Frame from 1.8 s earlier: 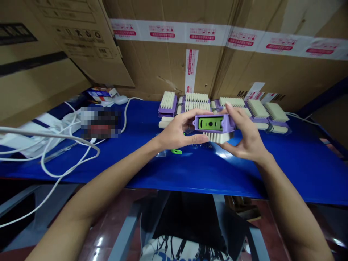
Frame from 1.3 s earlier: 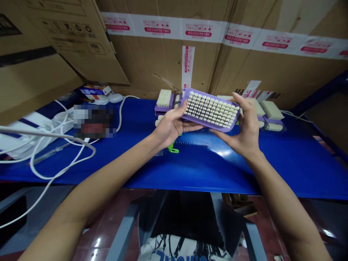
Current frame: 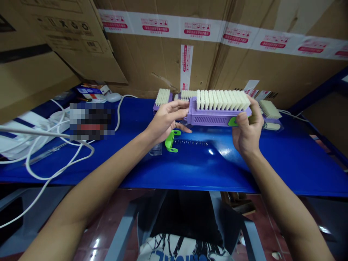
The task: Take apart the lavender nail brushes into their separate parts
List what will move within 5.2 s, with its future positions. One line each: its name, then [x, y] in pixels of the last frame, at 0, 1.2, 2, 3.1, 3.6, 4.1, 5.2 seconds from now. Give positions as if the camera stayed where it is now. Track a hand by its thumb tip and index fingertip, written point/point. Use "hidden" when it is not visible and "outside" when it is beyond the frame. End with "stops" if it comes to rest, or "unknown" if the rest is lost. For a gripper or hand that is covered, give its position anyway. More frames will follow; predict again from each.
lavender nail brush: [219, 109] [226, 102] [160, 85] [144, 97] [146, 97] [147, 97] [151, 98]
lavender nail brush: [192, 95] [192, 95] [192, 95] [192, 95] [192, 95] [191, 94] [244, 100]
green U-shaped handle: [235, 121] [240, 117] [231, 115] [207, 128] stops
left hand: [192, 110]/[193, 108] [173, 100]/[172, 95] [171, 103]/[157, 69] [150, 105]/[136, 97] [151, 105]/[142, 98] [153, 105]/[144, 99] [159, 100]/[145, 86]
right hand: [237, 119]/[239, 93] [241, 117]/[244, 90] [214, 130]/[222, 107] [202, 136]/[204, 122] [204, 109]/[200, 101] [191, 103]/[191, 92] [249, 90]/[250, 85]

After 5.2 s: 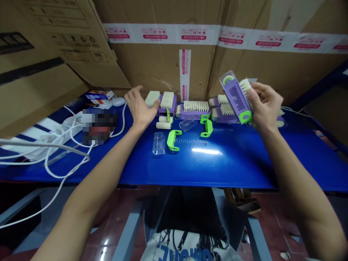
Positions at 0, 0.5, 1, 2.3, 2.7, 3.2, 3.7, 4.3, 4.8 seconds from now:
lavender nail brush: [238, 99] [205, 120] [242, 99] [227, 111] [236, 129] [249, 130] stops
green U-shaped handle: [172, 140] [172, 140] [172, 140] [172, 140] [172, 140] [172, 140] [202, 148] [197, 148] [199, 148]
small flat green plate: [168, 115] hidden hidden hidden [168, 113] [165, 112] [181, 140] [186, 146] [165, 113]
metal coil spring: hidden hidden hidden hidden hidden [160, 79] [180, 116] [187, 131] [152, 84]
metal coil spring: [191, 142] [191, 142] [191, 142] [191, 142] [191, 142] [186, 142] [214, 128] [208, 131] [207, 131]
clear plastic cap: [228, 80] [184, 117] [174, 106] [193, 130] stops
left hand: [161, 102]/[147, 90] [201, 134]/[194, 102] [182, 116]/[175, 87] [192, 127]/[192, 113] [174, 113]/[178, 108] [172, 106]/[166, 99] [188, 137]/[184, 127] [189, 149]/[189, 140] [167, 110]/[165, 99]
right hand: [245, 89]/[246, 84] [201, 134]/[202, 106] [227, 117]/[244, 87] [223, 125]/[232, 102] [236, 140]/[234, 120] [197, 146]/[193, 141] [209, 133]/[210, 126] [202, 138]/[202, 119] [210, 120]/[208, 121]

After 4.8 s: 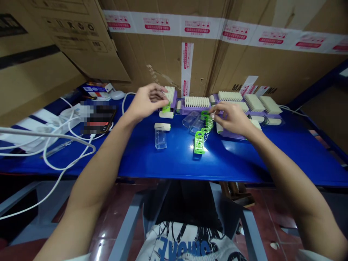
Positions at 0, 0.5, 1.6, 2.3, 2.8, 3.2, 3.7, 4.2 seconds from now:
lavender nail brush: [154, 95] [154, 95] [154, 95] [153, 96] [139, 99] [142, 100] [152, 95] [150, 98]
green U-shaped handle: [207, 119] [207, 119] [216, 110] [206, 116] [210, 119] stops
small flat green plate: [166, 108] [140, 103] hidden [168, 131] stops
metal coil spring: [154, 77] [134, 69] [163, 104] [177, 122] stops
left hand: [168, 104]/[166, 94] [143, 95]/[140, 89] [170, 109]/[166, 106] [158, 95]/[152, 90] [141, 99]/[139, 95] [142, 96]/[138, 93] [173, 99]/[165, 95] [175, 122]/[176, 119]
right hand: [211, 116]/[209, 117] [214, 121]/[212, 120] [221, 118]/[219, 120] [211, 127]/[209, 126] [212, 127]/[210, 126] [212, 127]/[210, 126] [213, 121]/[210, 123] [198, 142]/[202, 105]

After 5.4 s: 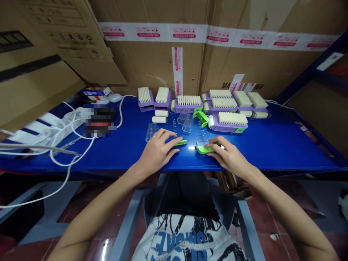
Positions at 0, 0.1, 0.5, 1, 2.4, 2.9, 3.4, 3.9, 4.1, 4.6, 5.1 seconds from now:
green U-shaped handle: [206, 149] [207, 154] [224, 137] [211, 147] [207, 144] stops
green U-shaped handle: [201, 117] [201, 117] [201, 117] [201, 117] [192, 117] [191, 115] [194, 117] [194, 120] [193, 119] [189, 113] [192, 111]
small flat green plate: [181, 143] [179, 143] [177, 142] [181, 144] [188, 118] [190, 117] [190, 119] [191, 121] [191, 120] [188, 115] [190, 114]
metal coil spring: [175, 128] [175, 128] [175, 128] hidden hidden hidden hidden [178, 143] [180, 138] [179, 133] [206, 132]
left hand: [178, 147]/[181, 140] [182, 148]/[190, 141] [181, 126]/[186, 117] [172, 139]/[190, 138] [188, 122]/[191, 114] [189, 119]/[191, 111] [188, 121]/[193, 111] [188, 120]/[193, 108] [189, 121]/[192, 109] [189, 115]/[184, 110] [186, 114]/[187, 106]
right hand: [210, 153]/[206, 148] [215, 155]/[208, 153] [229, 149]/[228, 140] [215, 136]/[209, 132] [187, 115]/[187, 107] [190, 112]/[186, 100] [193, 120]/[187, 104] [193, 122]/[184, 112] [195, 121]/[186, 112] [190, 118]/[186, 109] [194, 110]/[191, 106]

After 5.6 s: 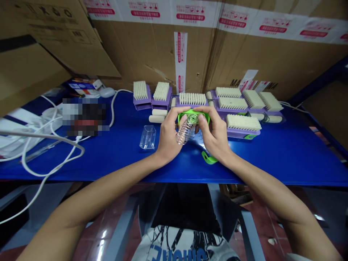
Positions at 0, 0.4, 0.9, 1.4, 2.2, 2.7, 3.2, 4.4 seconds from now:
green U-shaped handle: [209, 159] [209, 159] [209, 159] [209, 159] [209, 159] [209, 159] [209, 159] [219, 156]
green U-shaped handle: [194, 117] [194, 116] [193, 115] [194, 115] [190, 118] [194, 120] [193, 119] [149, 97]
metal coil spring: [185, 130] [195, 141] [192, 137] [184, 142] [175, 157] [184, 159] [176, 160] [149, 67]
left hand: [189, 115]/[190, 111] [187, 115]/[190, 108] [188, 114]/[191, 108] [194, 116]/[192, 107] [195, 119]/[191, 111] [200, 122]/[194, 113] [199, 120]/[193, 114] [140, 85]/[140, 85]
right hand: [198, 115]/[193, 113] [198, 114]/[193, 111] [198, 113]/[193, 112] [196, 119]/[194, 110] [195, 121]/[191, 117] [200, 122]/[194, 119] [198, 122]/[192, 121] [225, 162]/[212, 154]

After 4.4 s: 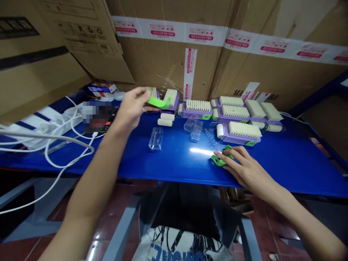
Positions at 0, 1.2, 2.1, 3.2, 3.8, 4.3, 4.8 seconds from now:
green U-shaped handle: [221, 159] [148, 144] [146, 160] [166, 154] stops
green U-shaped handle: [159, 102] [151, 135] [137, 143] [156, 140] stops
metal coil spring: [166, 78] [159, 128] stops
metal coil spring: [211, 139] hidden [171, 136] stops
clear plastic cap: [156, 138] [173, 146] [191, 144] stops
small white roller: [165, 123] [165, 123] [164, 123] [188, 101] [175, 116] [170, 111] [171, 113]
small white roller: [167, 117] [167, 117] [167, 116] hidden hidden [179, 109] [178, 112]
left hand: [155, 92]/[153, 91] [150, 151]/[152, 131] [144, 165]/[150, 150] [161, 102]/[157, 90] [166, 113]/[166, 91] [175, 118]/[176, 105] [173, 118]/[175, 107]
right hand: [227, 166]/[215, 157] [168, 155]/[168, 138] [169, 127]/[169, 120] [190, 106]/[190, 99] [175, 117]/[177, 113] [176, 113]/[173, 110] [180, 112]/[175, 108]

